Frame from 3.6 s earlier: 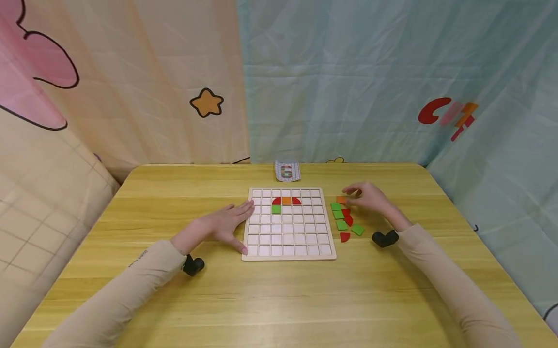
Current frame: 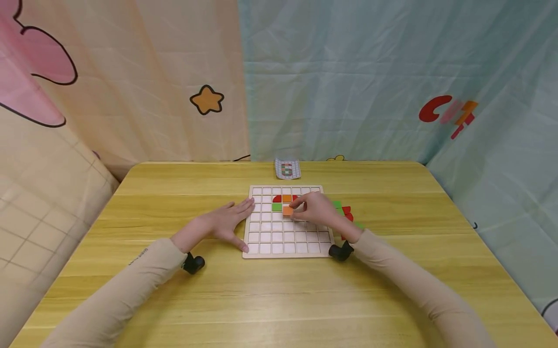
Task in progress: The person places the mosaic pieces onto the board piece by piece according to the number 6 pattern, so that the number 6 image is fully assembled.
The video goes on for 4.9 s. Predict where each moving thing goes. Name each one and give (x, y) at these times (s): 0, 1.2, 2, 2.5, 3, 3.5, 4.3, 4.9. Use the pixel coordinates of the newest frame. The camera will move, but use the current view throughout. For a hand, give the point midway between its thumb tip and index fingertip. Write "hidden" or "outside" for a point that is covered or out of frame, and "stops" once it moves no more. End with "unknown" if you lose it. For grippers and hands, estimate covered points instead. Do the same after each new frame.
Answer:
orange square tile: (288, 211) (277, 216) stops
right hand: (288, 214) (276, 218) (286, 212) (307, 206) (327, 205) (337, 202) stops

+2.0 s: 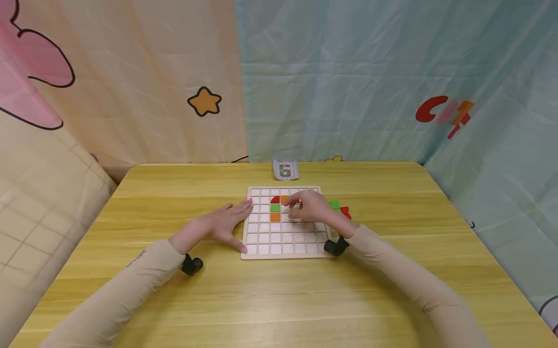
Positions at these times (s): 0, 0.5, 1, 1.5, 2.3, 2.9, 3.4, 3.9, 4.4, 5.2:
green square tile: (335, 205) (335, 205) (335, 205) (335, 205) (333, 202) (333, 201) (330, 200) (320, 203) (309, 206) (294, 214)
right hand: (284, 212) (305, 206) (325, 206) (335, 203) (332, 201) (332, 202) (328, 201) (318, 206) (306, 209) (291, 217)

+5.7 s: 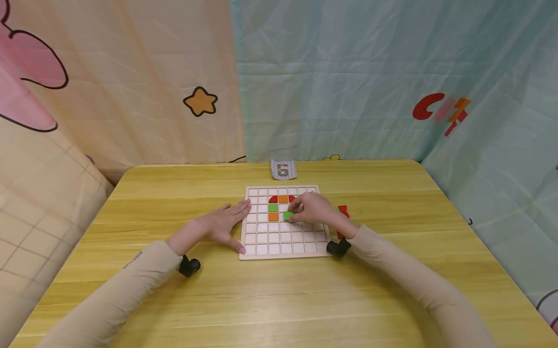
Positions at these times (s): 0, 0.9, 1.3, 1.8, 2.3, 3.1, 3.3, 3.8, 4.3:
right hand: (286, 218) (282, 219) (284, 219) (297, 210) (323, 202) (344, 210) (343, 212) (342, 207) (340, 208)

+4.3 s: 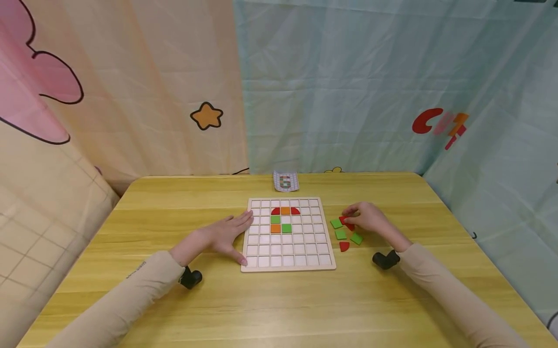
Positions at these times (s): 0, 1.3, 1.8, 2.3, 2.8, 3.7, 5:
red quarter-circle tile: (343, 219) (342, 216) (342, 215) (341, 214) (339, 211) (321, 214) (298, 224)
right hand: (342, 219) (341, 216) (340, 217) (339, 217) (337, 213) (317, 218) (293, 228)

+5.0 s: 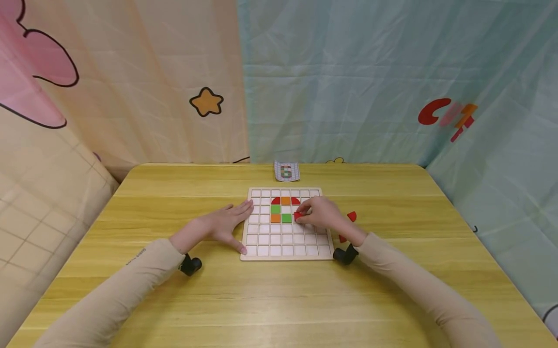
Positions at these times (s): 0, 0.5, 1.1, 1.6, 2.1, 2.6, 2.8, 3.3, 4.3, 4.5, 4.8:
right hand: (293, 219) (292, 220) (297, 218) (312, 213) (329, 212) (336, 213) stops

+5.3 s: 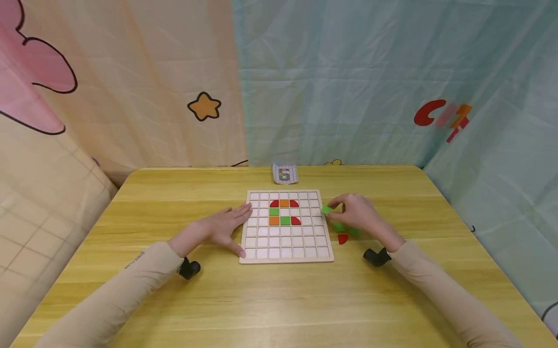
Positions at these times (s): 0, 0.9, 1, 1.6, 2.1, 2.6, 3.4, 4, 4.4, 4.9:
green square tile: (327, 210) (307, 221) (305, 223) (297, 229) stops
right hand: (325, 213) (305, 224) (303, 226) (296, 231) (296, 232) (295, 234) (317, 223) (345, 221) (352, 217) (349, 218)

